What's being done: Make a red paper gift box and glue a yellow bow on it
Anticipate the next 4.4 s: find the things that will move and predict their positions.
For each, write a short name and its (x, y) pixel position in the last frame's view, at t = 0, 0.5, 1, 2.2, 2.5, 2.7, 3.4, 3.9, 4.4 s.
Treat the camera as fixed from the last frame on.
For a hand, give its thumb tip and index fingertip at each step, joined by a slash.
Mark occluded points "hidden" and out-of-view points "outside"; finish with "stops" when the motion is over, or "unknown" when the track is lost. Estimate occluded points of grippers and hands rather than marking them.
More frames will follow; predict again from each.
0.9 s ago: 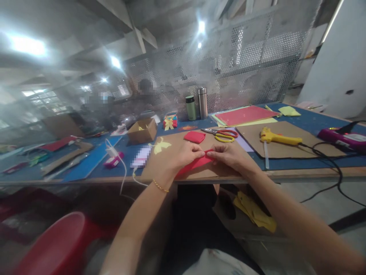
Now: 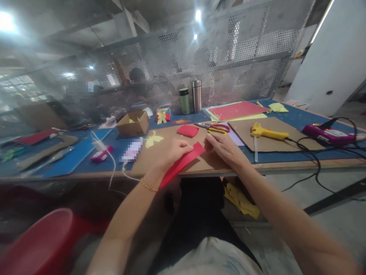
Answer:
red paper strip: (182, 163) (180, 154) (179, 158) (174, 149) (188, 146) (194, 142) (200, 152) stops
left hand: (194, 148)/(184, 155) (181, 147)/(175, 156) (177, 154)/(169, 163) (154, 151)/(154, 158) (170, 138)/(169, 142) (177, 130)/(175, 130) (186, 132)/(184, 136) (188, 133)/(183, 138) (191, 133)/(185, 136)
right hand: (203, 135)/(206, 147) (181, 132)/(190, 136) (180, 137)/(187, 141) (184, 136)/(187, 139) (179, 136)/(180, 140) (179, 132)/(182, 135) (179, 130)/(188, 133) (180, 131)/(191, 133) (181, 132)/(191, 133)

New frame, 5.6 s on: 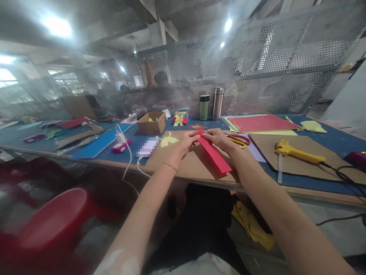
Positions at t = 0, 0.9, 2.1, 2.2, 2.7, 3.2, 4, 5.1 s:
red paper strip: (214, 155) (210, 155) (191, 135) (193, 136) (204, 145) (196, 136) (194, 157) (184, 158)
left hand: (205, 135)/(198, 138) (196, 133)/(194, 137) (172, 126)/(172, 129) (174, 126)/(174, 129) (187, 128)/(186, 133) (177, 125)/(176, 130) (192, 137)/(187, 141) (182, 158)/(192, 155)
right hand: (197, 134)/(206, 140) (196, 143)/(206, 144) (213, 140)/(213, 144) (215, 136)/(213, 139) (199, 137)/(201, 144) (216, 128)/(215, 132) (201, 161)/(202, 167) (232, 129)/(231, 128)

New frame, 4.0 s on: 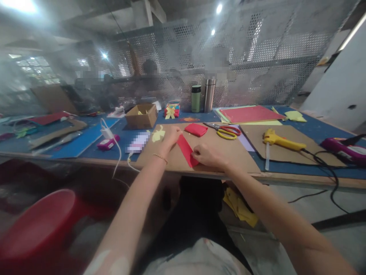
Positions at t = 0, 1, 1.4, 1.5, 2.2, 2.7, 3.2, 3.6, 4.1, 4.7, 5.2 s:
red paper strip: (186, 150) (177, 152) (182, 146) (183, 146) (177, 156) stops
metal utility knife: hidden hidden (218, 115) (220, 114) (227, 162) (218, 165) (218, 165) (217, 164) (220, 163) (217, 167) (216, 169)
left hand: (184, 131)/(179, 135) (175, 152)/(185, 149) (191, 159)/(188, 150) (188, 158)/(189, 149) (194, 167)/(197, 161) (195, 173)/(197, 156) (194, 173)/(197, 155) (194, 173)/(197, 155) (194, 174)/(196, 155) (193, 174)/(197, 156) (199, 179)/(198, 157)
right hand: (194, 154)/(195, 160) (223, 122)/(222, 121) (221, 122)/(221, 121) (223, 120)/(223, 121) (237, 170)/(228, 165) (228, 169)/(218, 164) (229, 168)/(218, 164) (230, 168)/(219, 164) (231, 166)/(220, 162) (225, 168)/(214, 164) (221, 173)/(211, 167)

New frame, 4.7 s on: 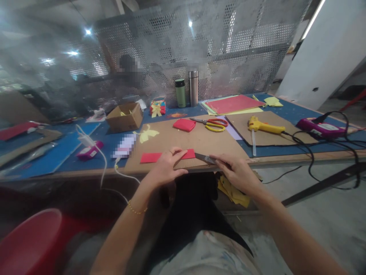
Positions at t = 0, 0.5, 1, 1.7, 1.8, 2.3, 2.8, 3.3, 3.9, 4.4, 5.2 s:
red paper strip: (167, 156) (168, 156) (169, 156) (168, 157) (168, 156) (169, 157) (170, 157) (170, 157) (180, 157) (190, 156) (191, 156)
metal utility knife: (209, 160) (208, 162) (206, 164) (201, 163) (200, 163) (197, 165) (195, 165) (195, 164) (204, 162) (211, 161) (211, 163)
left hand: (187, 171)/(188, 151) (193, 174)/(190, 152) (195, 175)/(191, 151) (195, 178)/(193, 152) (195, 178)/(193, 152) (195, 178)/(193, 152) (173, 178)/(172, 157) (180, 181)/(177, 156) (188, 174)/(183, 152) (190, 160)/(191, 152) (186, 157)/(194, 153)
right hand: (216, 160)/(206, 157) (213, 165)/(203, 160) (216, 166)/(203, 161) (210, 165)/(199, 161) (208, 165)/(197, 161) (203, 168)/(193, 164) (201, 169)/(197, 166) (201, 167)/(197, 165) (208, 164)/(206, 164) (214, 162)/(211, 161) (218, 164)/(210, 162)

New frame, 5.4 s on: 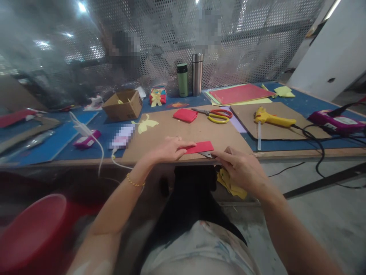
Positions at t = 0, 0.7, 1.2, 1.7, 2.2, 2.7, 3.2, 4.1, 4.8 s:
metal utility knife: (210, 156) (209, 155) (208, 156) (205, 156) (204, 156) (202, 157) (200, 156) (198, 157) (196, 158)
left hand: (186, 149)/(194, 146) (187, 150)/(196, 145) (186, 149)/(196, 145) (185, 148)/(195, 146) (184, 148)/(195, 146) (181, 152)/(193, 148) (179, 153)/(193, 147) (179, 152)/(192, 149) (173, 152)/(187, 150)
right hand: (217, 156)/(209, 154) (218, 156)/(208, 154) (215, 156)/(207, 154) (212, 157)/(205, 156) (211, 157)/(203, 156) (209, 158)/(202, 157) (207, 158)/(201, 157) (205, 158)/(197, 157) (202, 159)/(196, 157)

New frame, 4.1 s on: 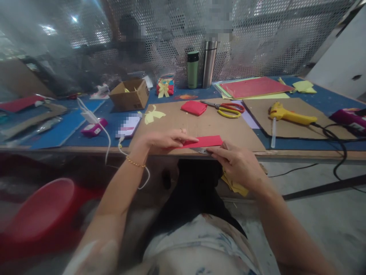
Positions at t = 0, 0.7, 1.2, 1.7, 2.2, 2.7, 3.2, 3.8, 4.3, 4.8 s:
metal utility knife: (205, 150) (203, 152) (202, 152) (200, 151) (199, 151) (195, 152) (194, 151) (191, 152) (189, 152) (188, 152)
left hand: (185, 145)/(199, 142) (179, 144)/(194, 144) (166, 144)/(181, 144) (166, 145)/(181, 143) (165, 144)/(181, 143) (166, 145)/(181, 144) (166, 145)/(181, 143) (166, 145)/(182, 143) stops
right hand: (213, 153)/(204, 151) (210, 153)/(203, 151) (208, 152)/(201, 150) (206, 153)/(200, 151) (205, 153)/(199, 151) (201, 153)/(196, 152) (200, 152)/(194, 152) (197, 153)/(191, 153) (195, 152)/(190, 154) (193, 152)/(187, 153)

